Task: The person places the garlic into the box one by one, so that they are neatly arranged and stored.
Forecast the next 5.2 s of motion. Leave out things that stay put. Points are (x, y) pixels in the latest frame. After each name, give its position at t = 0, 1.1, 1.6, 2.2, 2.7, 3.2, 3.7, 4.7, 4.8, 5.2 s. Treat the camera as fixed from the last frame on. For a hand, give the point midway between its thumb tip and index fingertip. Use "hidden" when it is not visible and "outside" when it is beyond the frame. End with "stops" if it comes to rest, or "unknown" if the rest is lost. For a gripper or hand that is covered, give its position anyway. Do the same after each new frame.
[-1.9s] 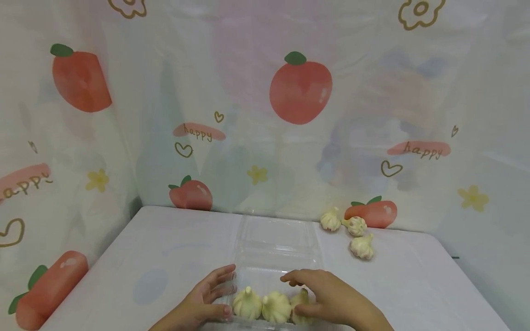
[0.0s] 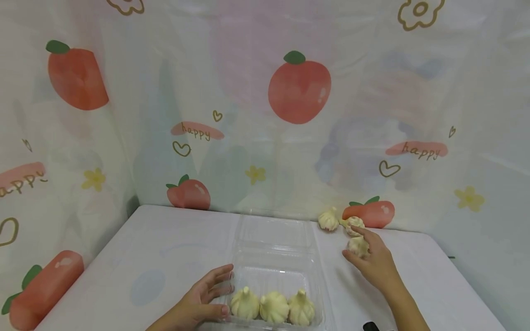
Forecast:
white garlic bulb: (358, 246) (350, 254) (338, 261) (333, 253) (330, 250) (320, 251) (312, 255) (299, 272) (299, 274) (297, 279)
right hand: (355, 239) (354, 244) (343, 255) (338, 250) (334, 247) (325, 249) (318, 254) (308, 276) stops

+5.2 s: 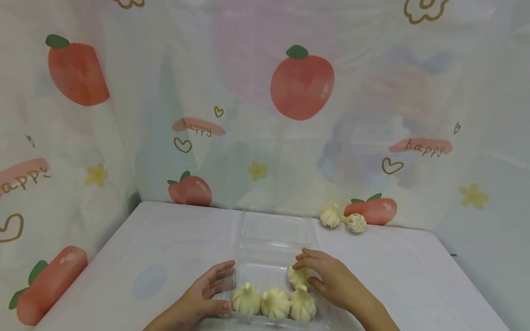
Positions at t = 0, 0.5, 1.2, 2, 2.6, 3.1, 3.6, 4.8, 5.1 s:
white garlic bulb: (355, 222) (355, 222) (355, 222) (355, 222) (355, 222) (355, 222) (354, 223) (355, 236) (356, 230)
right hand: (311, 275) (309, 267) (321, 253) (335, 244) (340, 229) (349, 221) (357, 218) (359, 231) (360, 225)

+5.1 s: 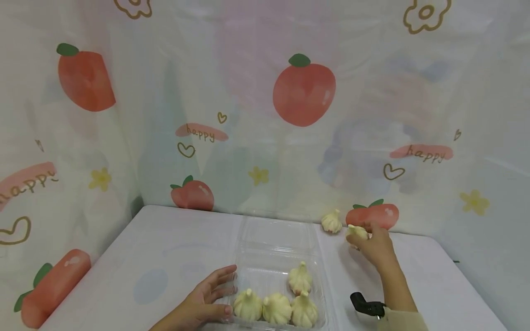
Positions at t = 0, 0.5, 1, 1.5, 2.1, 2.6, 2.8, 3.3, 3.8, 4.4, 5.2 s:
white garlic bulb: (358, 235) (345, 231) (336, 231) (325, 233) (311, 237) (300, 243) (295, 246) (282, 260) (275, 273) (275, 279) (272, 280)
right hand: (362, 231) (348, 225) (338, 227) (330, 228) (316, 234) (305, 243) (300, 245) (287, 260) (281, 272) (286, 278) (285, 275)

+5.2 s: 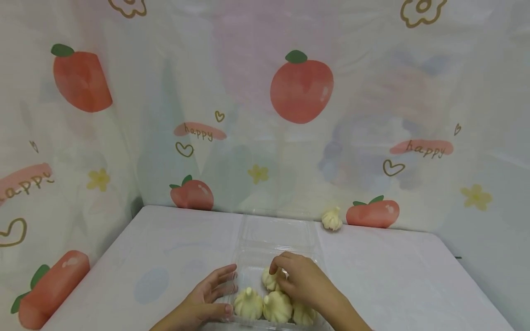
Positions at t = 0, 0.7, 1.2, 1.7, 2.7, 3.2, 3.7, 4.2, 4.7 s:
white garlic bulb: (332, 220) (332, 220) (332, 220) (332, 220) (332, 220) (332, 220) (332, 220) (330, 219) (324, 228)
right hand: (286, 274) (288, 271) (290, 268) (293, 271) (334, 234) (341, 229) (346, 215) (341, 215) (336, 223)

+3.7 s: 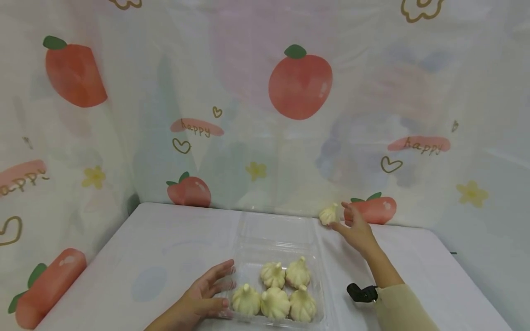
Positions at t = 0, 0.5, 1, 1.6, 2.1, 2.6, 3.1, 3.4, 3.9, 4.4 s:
white garlic bulb: (329, 215) (329, 216) (322, 225) (323, 233) (330, 239) (334, 228) (324, 223) (308, 225) (290, 231) (274, 240)
right hand: (344, 211) (339, 212) (334, 220) (333, 227) (334, 235) (337, 227) (327, 220) (311, 225) (291, 231) (277, 243)

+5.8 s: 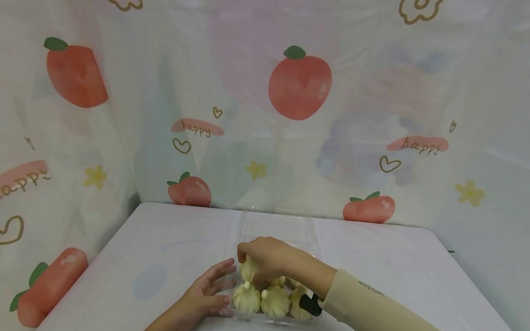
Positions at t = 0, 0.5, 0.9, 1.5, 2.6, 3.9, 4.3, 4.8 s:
right hand: (259, 273) (255, 271) (258, 268) (263, 260) (320, 231) (326, 238) (328, 238) (328, 245)

